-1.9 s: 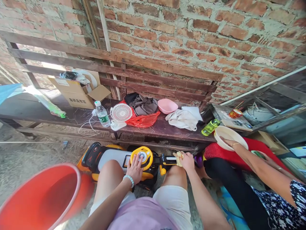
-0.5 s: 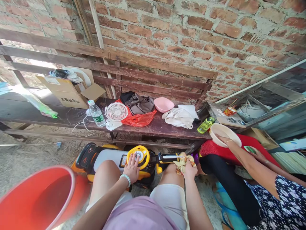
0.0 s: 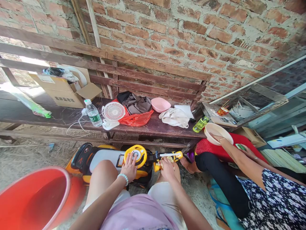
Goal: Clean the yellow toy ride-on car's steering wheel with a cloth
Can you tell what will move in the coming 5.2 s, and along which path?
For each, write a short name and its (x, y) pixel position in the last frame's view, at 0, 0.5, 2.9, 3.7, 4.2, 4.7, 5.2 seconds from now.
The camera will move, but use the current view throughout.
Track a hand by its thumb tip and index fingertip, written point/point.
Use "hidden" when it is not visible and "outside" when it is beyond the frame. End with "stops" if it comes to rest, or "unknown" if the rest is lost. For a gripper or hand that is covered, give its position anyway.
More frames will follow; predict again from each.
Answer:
yellow patterned cloth: (168, 161) (168, 161) hidden (156, 151) (169, 151) (154, 153) (164, 151)

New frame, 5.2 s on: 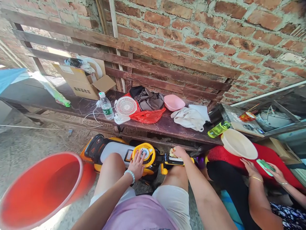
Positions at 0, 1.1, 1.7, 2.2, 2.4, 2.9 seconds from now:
yellow patterned cloth: (173, 153) (164, 152) (162, 158) (161, 165) (159, 166) (156, 170)
right hand: (174, 155)/(174, 153) (157, 158)/(156, 160) (155, 161)/(154, 157) (151, 168)/(150, 159) (150, 169)/(147, 161) (147, 172)/(144, 164)

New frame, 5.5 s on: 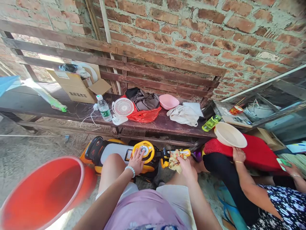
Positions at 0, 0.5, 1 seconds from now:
yellow patterned cloth: (175, 162) (161, 168) hidden
right hand: (173, 157)/(174, 157) (160, 161)/(162, 161) unknown

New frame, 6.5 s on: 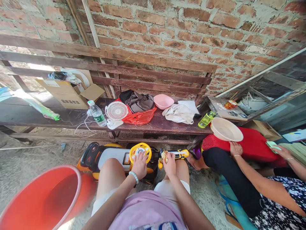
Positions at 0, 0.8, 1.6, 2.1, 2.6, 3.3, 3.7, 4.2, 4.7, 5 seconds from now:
yellow patterned cloth: (165, 156) hidden (173, 157) (184, 143) (160, 147) (161, 148) (157, 152) (179, 150) (171, 149) (165, 148)
left hand: (145, 165)/(148, 156) (140, 164)/(142, 153) stops

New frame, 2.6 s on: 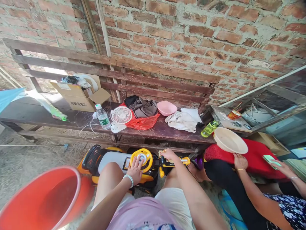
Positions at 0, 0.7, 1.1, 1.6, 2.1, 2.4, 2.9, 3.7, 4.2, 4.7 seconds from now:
yellow patterned cloth: (162, 154) (163, 155) (159, 159) (181, 158) (172, 156) (167, 156) (160, 154) (146, 167) (138, 155) (140, 165)
left hand: (141, 171)/(143, 159) (141, 172)/(143, 159) (141, 172)/(143, 159) (141, 173)/(143, 159) (141, 172)/(143, 159) (141, 172)/(143, 159) (141, 172)/(143, 159) (140, 173)/(142, 158) (134, 173)/(130, 157) (139, 165)/(136, 157)
right hand: (162, 155)/(164, 157) (163, 154)/(165, 156) (157, 159)/(158, 156) (179, 156)/(179, 156) unknown

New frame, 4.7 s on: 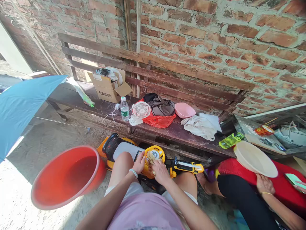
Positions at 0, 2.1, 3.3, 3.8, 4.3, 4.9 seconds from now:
yellow patterned cloth: (153, 160) (147, 165) (143, 154) (160, 160) (151, 167) (159, 151)
left hand: (151, 161)/(149, 152) (144, 165)/(146, 155) unknown
right hand: (153, 170)/(149, 167) (149, 168)/(146, 166) (147, 155)/(144, 154) (161, 163)/(162, 160) (153, 171)/(152, 169) (161, 157)/(159, 151)

